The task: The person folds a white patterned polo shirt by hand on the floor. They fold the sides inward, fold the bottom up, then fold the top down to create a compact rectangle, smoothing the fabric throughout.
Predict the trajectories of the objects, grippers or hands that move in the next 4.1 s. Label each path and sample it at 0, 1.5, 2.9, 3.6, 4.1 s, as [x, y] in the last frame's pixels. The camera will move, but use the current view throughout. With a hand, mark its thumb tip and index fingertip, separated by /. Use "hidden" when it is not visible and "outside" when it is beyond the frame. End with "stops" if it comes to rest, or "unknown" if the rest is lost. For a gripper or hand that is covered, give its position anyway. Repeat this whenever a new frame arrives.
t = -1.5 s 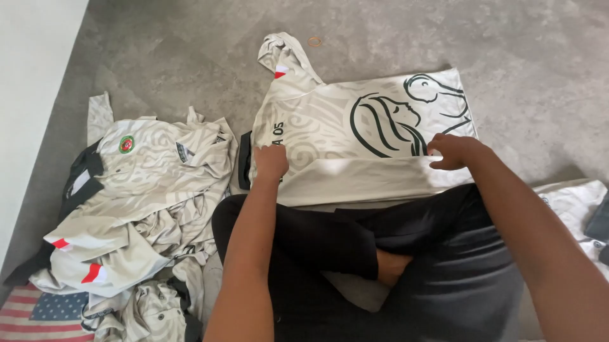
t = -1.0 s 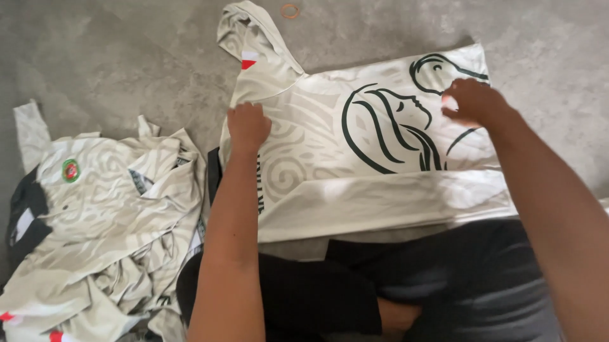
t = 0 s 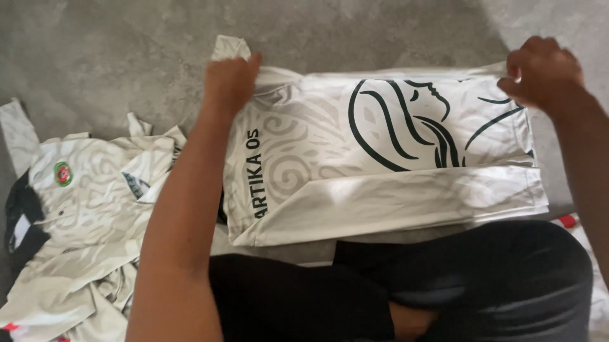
left hand: [243, 70]/[252, 62] [241, 162]/[241, 164] [262, 149]/[261, 150] [250, 135]/[256, 140] [252, 133]/[251, 137]
right hand: [501, 84]/[516, 78] [515, 111]/[533, 101] [387, 175]/[383, 157] [416, 145]/[436, 123] [445, 115]/[457, 122]

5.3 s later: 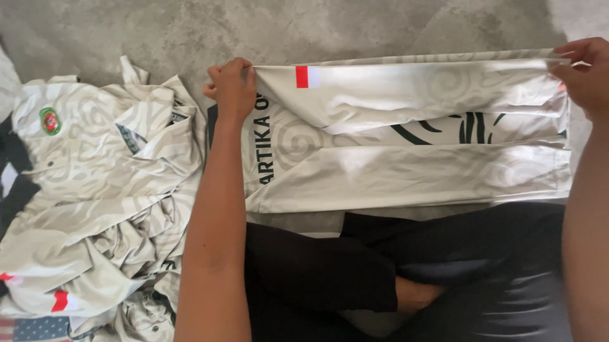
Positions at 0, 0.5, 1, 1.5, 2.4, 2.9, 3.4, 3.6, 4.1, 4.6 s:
left hand: [249, 70]/[253, 72] [282, 67]/[277, 64] [283, 78]/[281, 65] [290, 76]/[290, 64] [272, 70]/[269, 71] [267, 72]/[263, 67] [305, 75]/[292, 53] [358, 112]/[342, 75] [356, 117]/[344, 78] [293, 84]/[277, 63]
right hand: [550, 63]/[560, 52] [546, 54]/[559, 41] [481, 81]/[483, 56] [474, 86]/[470, 59] [536, 65]/[539, 54] [548, 52]/[555, 49] [518, 53]/[535, 40] [419, 97]/[426, 61] [511, 78]/[524, 47] [508, 81]/[525, 51]

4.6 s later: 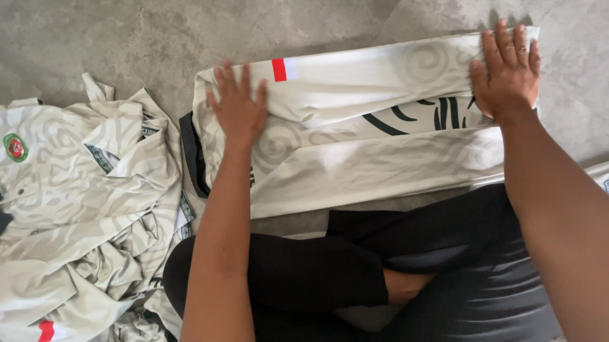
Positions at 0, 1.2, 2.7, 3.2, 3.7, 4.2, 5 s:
white patterned polo shirt: [366, 123] [364, 99] [368, 93] [364, 90] [365, 91] [361, 98] [360, 86]
left hand: [263, 82]/[245, 62] [308, 78]/[286, 44] [312, 74]/[289, 38] [313, 75]/[291, 38] [308, 68]/[293, 42] [495, 27]/[507, 22] [524, 22]/[519, 33]
right hand: [475, 61]/[488, 30] [470, 33]/[484, 1] [455, 38]/[457, 7] [480, 29]/[479, 6] [553, 57]/[562, 52] [509, 108]/[531, 104] [519, 103]/[529, 106]

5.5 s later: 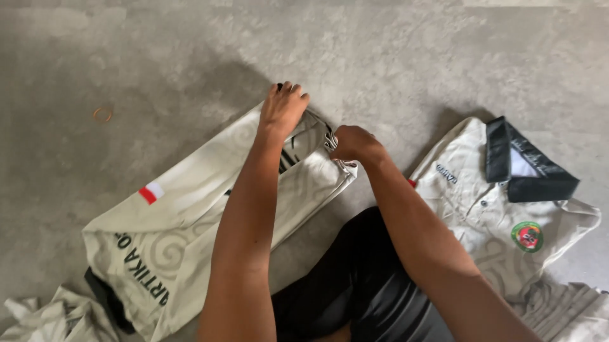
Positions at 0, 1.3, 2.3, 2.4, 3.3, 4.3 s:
white patterned polo shirt: [219, 219] [203, 223] [203, 221] [203, 222] [210, 218] [212, 212]
left hand: [296, 104]/[299, 107] [285, 185]/[258, 165] [295, 203]/[264, 182] [297, 215]/[270, 193] [261, 151]/[234, 137] [319, 176]/[320, 197]
right hand: [328, 158]/[339, 149] [261, 157]/[260, 140] [242, 167]/[241, 141] [243, 167]/[242, 141] [262, 153]/[258, 131] [266, 142]/[277, 136]

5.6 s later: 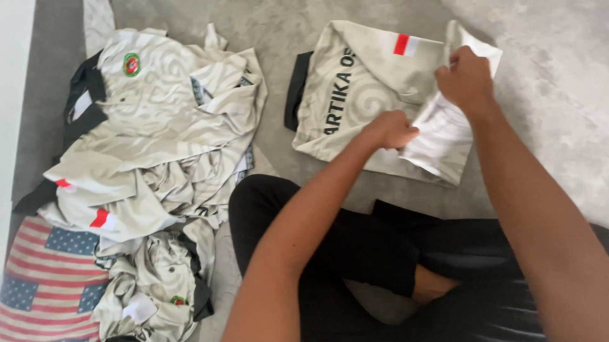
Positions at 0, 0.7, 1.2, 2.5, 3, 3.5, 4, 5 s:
white patterned polo shirt: [390, 100] [346, 95] [345, 94] [412, 141] [417, 145] [420, 141] [422, 137] [424, 131]
left hand: [413, 132]/[401, 147] [304, 120]/[293, 138] [274, 122]/[274, 130] [356, 155]/[366, 134] [365, 102]/[358, 85] [368, 89]/[365, 84] [369, 81]/[366, 81] [353, 76]/[354, 76]
right hand: [447, 70]/[452, 65] [320, 59]/[326, 58] [309, 51]/[316, 59] [465, 173]/[485, 184] [483, 125]/[498, 105] [485, 118]/[494, 100] [498, 106]/[506, 97] [511, 92]/[503, 88]

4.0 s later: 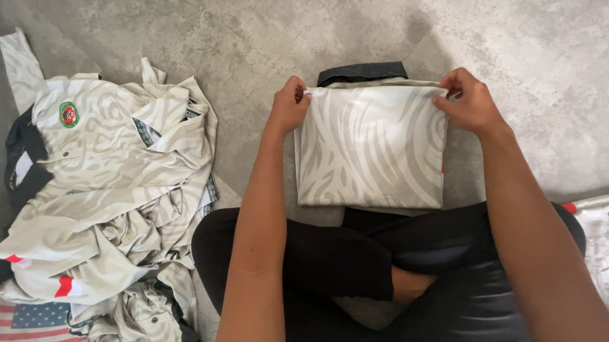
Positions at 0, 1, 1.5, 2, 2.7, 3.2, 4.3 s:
left hand: [308, 94]/[305, 96] [293, 91]/[295, 89] [304, 89]/[301, 90] [305, 88]/[298, 92] [317, 84]/[303, 68] [308, 83]/[307, 86] [365, 118]/[350, 88]
right hand: [437, 100]/[442, 90] [446, 84]/[438, 80] [447, 83]/[438, 80] [445, 85]/[438, 82] [445, 85]/[437, 81] [443, 88]/[436, 77] [365, 132]/[376, 97]

